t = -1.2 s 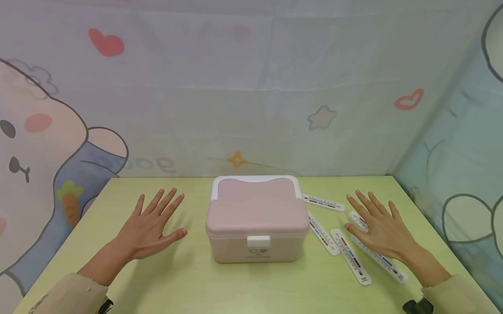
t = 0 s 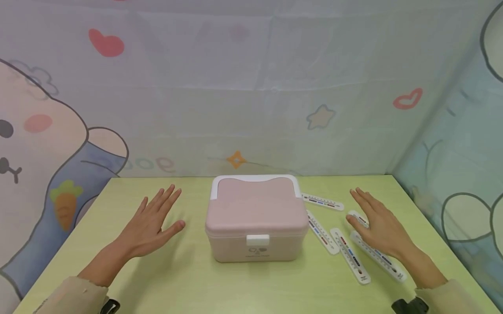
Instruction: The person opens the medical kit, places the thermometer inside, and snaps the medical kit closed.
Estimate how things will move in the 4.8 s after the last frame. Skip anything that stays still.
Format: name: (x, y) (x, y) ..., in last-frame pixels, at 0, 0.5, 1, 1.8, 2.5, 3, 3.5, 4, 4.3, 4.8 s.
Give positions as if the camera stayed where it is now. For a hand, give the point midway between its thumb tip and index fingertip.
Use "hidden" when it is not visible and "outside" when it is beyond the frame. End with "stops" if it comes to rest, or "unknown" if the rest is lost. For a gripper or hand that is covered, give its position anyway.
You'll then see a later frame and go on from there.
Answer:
left hand: (185, 203) (183, 201) (186, 204) (196, 212) (199, 222) (204, 232) (215, 245) (231, 251) (238, 250) (245, 248)
right hand: (341, 201) (336, 198) (328, 198) (306, 202) (295, 204) (291, 206) stops

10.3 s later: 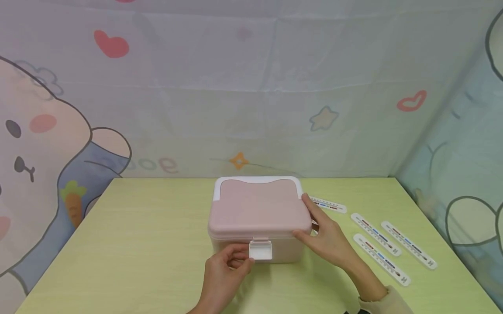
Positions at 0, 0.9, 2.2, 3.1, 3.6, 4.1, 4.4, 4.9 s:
left hand: (251, 248) (241, 247) (215, 209) (218, 213) (218, 212) (218, 207) (217, 205) (216, 199)
right hand: (293, 209) (293, 209) (294, 209) (295, 212) (295, 211) (296, 205) (298, 204) (298, 200)

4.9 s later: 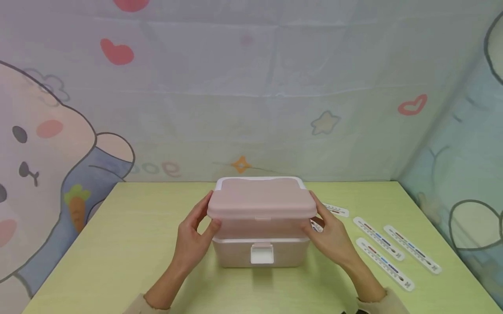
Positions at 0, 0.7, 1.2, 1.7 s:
left hand: (218, 203) (215, 193) (213, 183) (213, 176)
right hand: (299, 203) (303, 192) (304, 184) (304, 176)

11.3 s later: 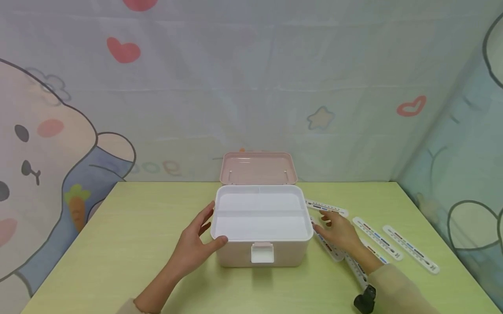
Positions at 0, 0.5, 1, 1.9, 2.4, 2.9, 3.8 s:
flat white thermometer: (325, 241) (325, 241) (325, 239) (325, 236) (326, 218) (329, 211) (323, 197)
right hand: (311, 214) (311, 217) (310, 219) (308, 219) (313, 210) (315, 201) (309, 192)

